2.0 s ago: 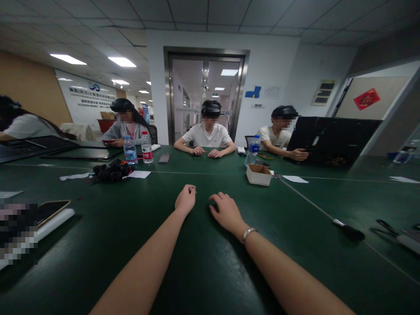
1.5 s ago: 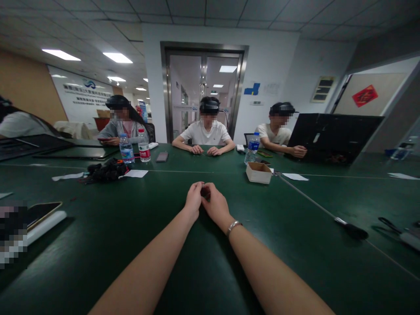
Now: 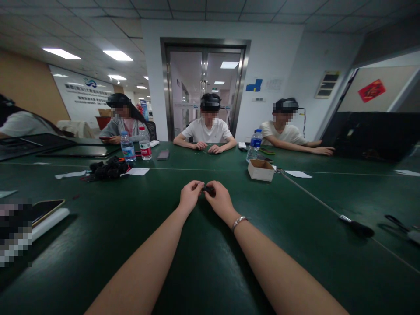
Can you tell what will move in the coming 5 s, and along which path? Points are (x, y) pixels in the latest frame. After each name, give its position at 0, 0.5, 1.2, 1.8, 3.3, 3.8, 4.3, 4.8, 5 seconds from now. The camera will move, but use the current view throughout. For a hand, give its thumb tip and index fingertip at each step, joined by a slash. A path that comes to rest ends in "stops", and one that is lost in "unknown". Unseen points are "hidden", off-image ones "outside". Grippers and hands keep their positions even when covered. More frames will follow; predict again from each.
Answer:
right hand: (207, 192)/(206, 188) (207, 192)/(205, 188) (206, 190)/(207, 187) (212, 183)/(211, 183) stops

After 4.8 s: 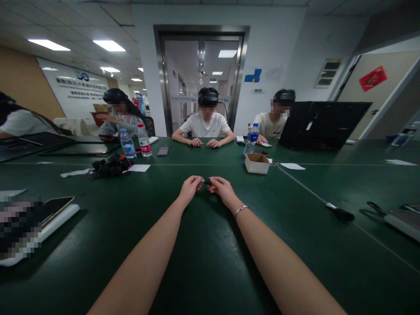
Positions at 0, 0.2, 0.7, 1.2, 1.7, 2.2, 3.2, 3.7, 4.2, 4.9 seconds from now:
left hand: (202, 177)/(203, 180) (202, 179)/(203, 179) (204, 178)/(203, 180) (205, 182)/(204, 180) (204, 179)/(203, 180) (204, 179)/(204, 179) (205, 182)/(204, 180) (204, 181)/(204, 180) (204, 180)/(204, 177) (202, 176)/(202, 188)

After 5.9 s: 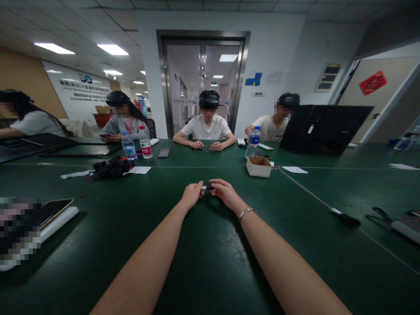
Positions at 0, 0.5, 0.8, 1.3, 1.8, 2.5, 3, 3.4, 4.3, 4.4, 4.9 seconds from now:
small bundled black USB cable: (208, 187) (207, 188) (208, 185) (208, 185) (203, 190) (95, 211) hidden hidden (79, 216) stops
small bundled black USB cable: (346, 219) (346, 219) (346, 219) (346, 219) (346, 219) (306, 209) (283, 204) (236, 199) (207, 188) (209, 188) (211, 189)
left hand: (204, 181)/(204, 193) (202, 179)/(204, 193) (203, 180)/(203, 182) (203, 180)/(201, 185) (192, 175)/(197, 183) (102, 210)/(98, 213) (93, 211)/(88, 213) (93, 210)/(91, 208) (204, 191)/(206, 185) stops
right hand: (212, 185)/(210, 182) (211, 186)/(210, 182) (212, 184)/(211, 181) (211, 184)/(211, 182) (196, 198)/(202, 188) (318, 204)/(325, 202) (282, 202)/(276, 200) (239, 198)/(230, 194) (209, 194)/(204, 185) (212, 193)/(207, 186) (211, 193)/(207, 184)

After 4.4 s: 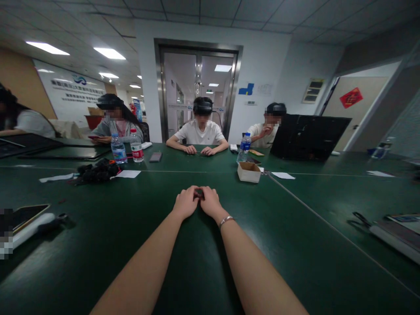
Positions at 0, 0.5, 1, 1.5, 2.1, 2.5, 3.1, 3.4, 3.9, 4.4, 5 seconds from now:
left hand: (198, 196)/(200, 190) (197, 196)/(197, 190) (195, 191)/(196, 188) (196, 189)/(196, 190) (195, 188)/(195, 189) (196, 190)/(196, 187) (195, 187)/(194, 194) (195, 187)/(193, 196) (196, 187)/(195, 185) (194, 185)/(195, 188) (194, 187)/(195, 195)
right hand: (202, 197)/(198, 190) (202, 197)/(198, 188) (199, 195)/(196, 190) (198, 195)/(199, 189) (199, 190)/(200, 187) (200, 185)/(200, 189) (199, 190)/(199, 187) (199, 191)/(199, 187) (200, 185)/(200, 188) stops

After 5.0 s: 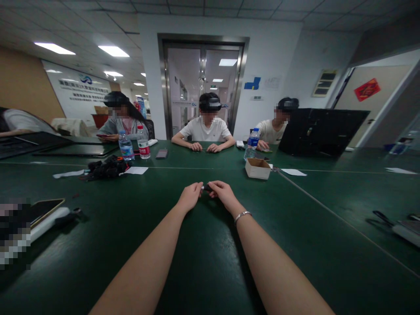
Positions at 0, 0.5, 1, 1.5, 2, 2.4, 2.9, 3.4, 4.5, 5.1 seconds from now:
small bundled black USB cable: (206, 188) (207, 188) (206, 189) (208, 187) (207, 187) (207, 189) (208, 188) (209, 187) hidden (308, 207)
left hand: (202, 183)/(202, 192) (202, 183)/(203, 192) (204, 184)/(203, 195) (203, 184)/(202, 191) (203, 183)/(202, 193) (202, 183)/(202, 194) (203, 184)/(203, 193) (203, 183)/(203, 193) (202, 185)/(201, 195) (88, 209)/(89, 200)
right hand: (207, 183)/(208, 185) (208, 183)/(208, 185) (208, 183)/(209, 185) (208, 183)/(209, 185) (208, 184)/(209, 184) (209, 183)/(209, 184) (209, 183)/(209, 184) (209, 183)/(210, 183) (203, 194)/(201, 192) (302, 205)/(305, 210)

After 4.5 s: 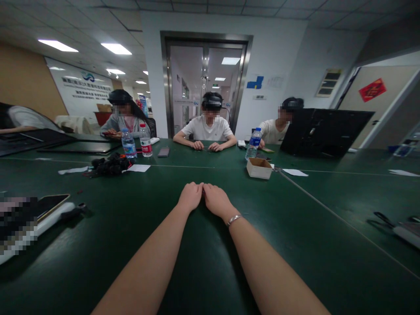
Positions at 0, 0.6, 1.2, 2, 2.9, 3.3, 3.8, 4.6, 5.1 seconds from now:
small bundled black USB cable: (75, 212) hidden hidden hidden hidden hidden (205, 190) (210, 190) (210, 191)
small bundled black USB cable: hidden (309, 207) (322, 210) (340, 214) (343, 218) stops
left hand: (203, 184)/(202, 193) (93, 205)/(93, 197) (95, 208)/(99, 207) (96, 208)/(97, 208) (103, 206)/(105, 205) (173, 195)/(175, 195) (202, 179)/(203, 180) (206, 188)/(204, 186) (206, 189)/(205, 186)
right hand: (205, 193)/(202, 191) (303, 205)/(305, 210) (330, 207)/(337, 217) (326, 203)/(340, 210) (324, 204)/(331, 211) (293, 187)/(302, 181) (200, 194)/(203, 192) (208, 194)/(206, 188) (208, 194)/(206, 188)

